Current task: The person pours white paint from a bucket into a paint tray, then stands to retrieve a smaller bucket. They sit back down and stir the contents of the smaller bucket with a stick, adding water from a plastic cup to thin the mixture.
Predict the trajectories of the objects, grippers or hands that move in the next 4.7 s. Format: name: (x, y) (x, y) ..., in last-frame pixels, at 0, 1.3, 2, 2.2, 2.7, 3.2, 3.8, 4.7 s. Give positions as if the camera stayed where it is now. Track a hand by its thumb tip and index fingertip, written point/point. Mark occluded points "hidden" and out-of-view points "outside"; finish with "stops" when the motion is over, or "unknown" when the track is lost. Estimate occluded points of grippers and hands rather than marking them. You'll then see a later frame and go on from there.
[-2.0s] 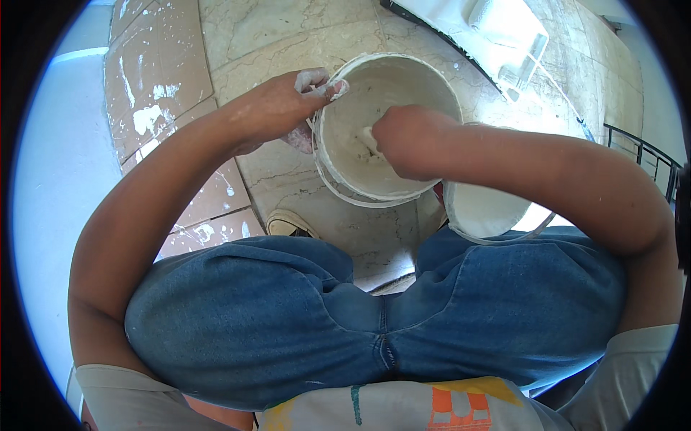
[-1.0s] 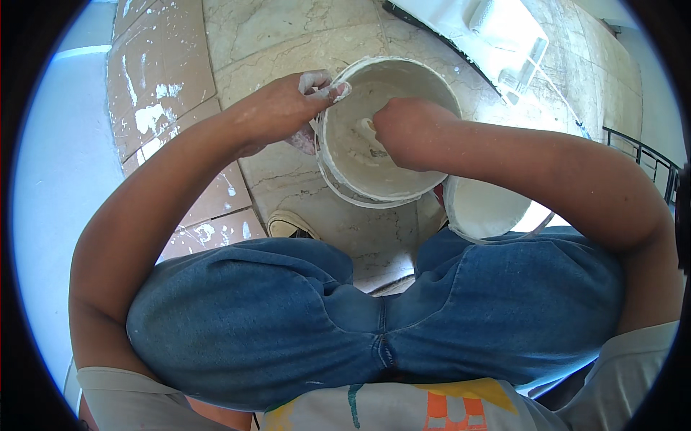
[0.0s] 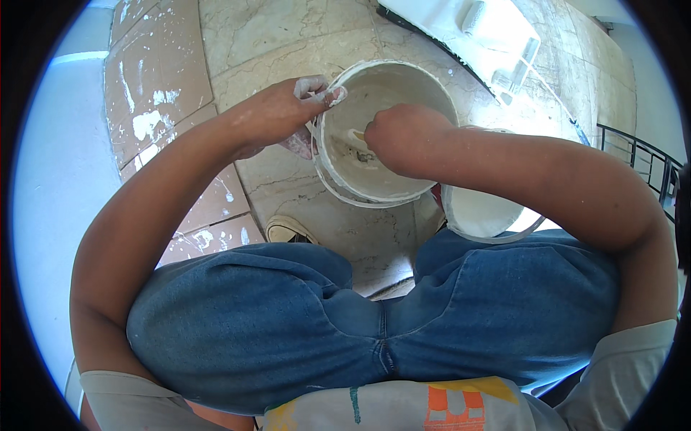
paint-covered wooden-handled brush: (361, 137) (385, 119) (402, 137) (391, 124) (393, 140) (409, 154) (416, 157) (431, 142)
clear plastic cup: hidden hidden hidden hidden outside outside outside (422, 101)
left hand: (346, 91)/(334, 104) (350, 95)/(331, 112) (357, 93)/(337, 109) (345, 101)/(336, 108) (342, 14)/outside outside outside (330, 113)/(406, 34)
right hand: (388, 150)/(392, 151) (415, 121)/(415, 123) (428, 136)/(430, 135) (420, 139)/(423, 141) (428, 174)/(428, 172) (454, 194)/(453, 187) (464, 198)/(463, 190) (460, 150)/(474, 149)

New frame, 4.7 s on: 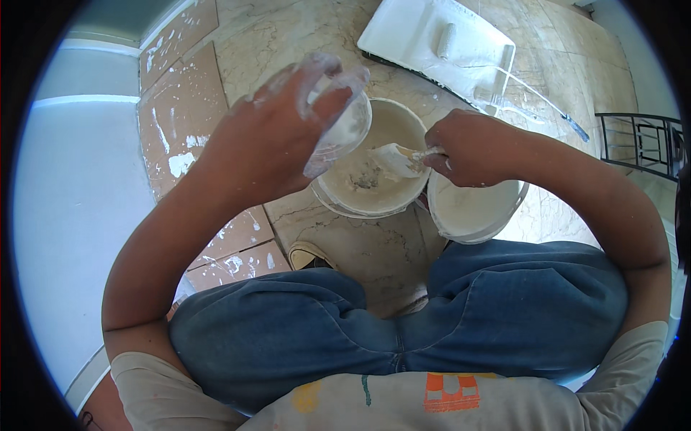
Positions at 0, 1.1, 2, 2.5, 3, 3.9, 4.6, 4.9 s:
paint-covered wooden-handled brush: (408, 158) (398, 169) (398, 168) (401, 169) (402, 165) (368, 139) (372, 139) (373, 145)
clear plastic cup: (340, 122) (368, 136) (359, 138) (364, 144) (353, 153) (310, 126) (297, 71) (311, 70)
left hand: (316, 144)/(352, 78) (356, 169)/(378, 133) (347, 174)/(366, 116) (347, 171)/(374, 112) (329, 183)/(362, 125) (317, 155)/(306, 85) (325, 86)/(282, 53) (334, 89)/(296, 52)
right hand: (432, 161)/(449, 159) (419, 179)/(433, 174) (419, 177)/(432, 176) (422, 177)/(435, 174) (425, 170)/(439, 170) (405, 162)/(403, 161) (405, 159)/(406, 154) (395, 176)/(396, 171)

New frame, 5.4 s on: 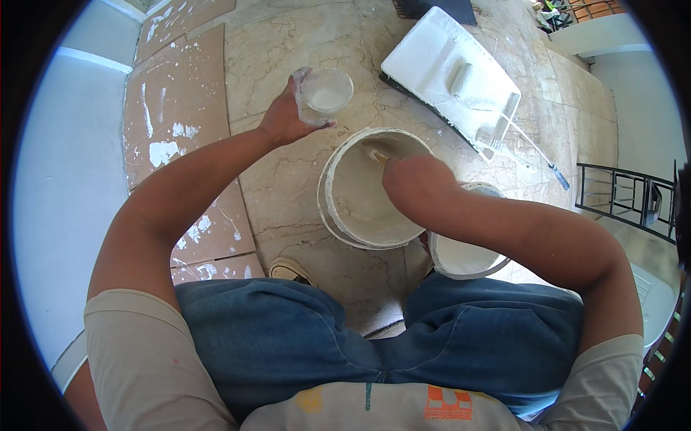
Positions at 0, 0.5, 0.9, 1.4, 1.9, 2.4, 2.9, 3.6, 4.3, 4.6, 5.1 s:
paint-covered wooden-handled brush: (381, 157) (371, 160) (378, 171) (373, 196) (384, 175) (383, 156) (363, 193) (382, 190) (368, 197) (363, 174) (365, 206)
left hand: (333, 123)/(305, 69) (333, 164)/(323, 152) (341, 168)/(328, 155) (339, 171)/(330, 153) (333, 174)/(332, 167) (336, 172)/(332, 169) (338, 175)/(331, 169) (336, 181)/(327, 168) (336, 181)/(328, 168) (337, 180)/(326, 167) (331, 177)/(327, 162)
right hand: (404, 190)/(406, 188) (388, 210)/(385, 204) (392, 214)/(389, 206) (404, 219)/(402, 215) (411, 205)/(409, 200) (411, 190)/(410, 190) (394, 205)/(394, 204) (418, 210)/(415, 209) (388, 205)/(397, 206) (395, 200)/(393, 200) (402, 212)/(399, 212)

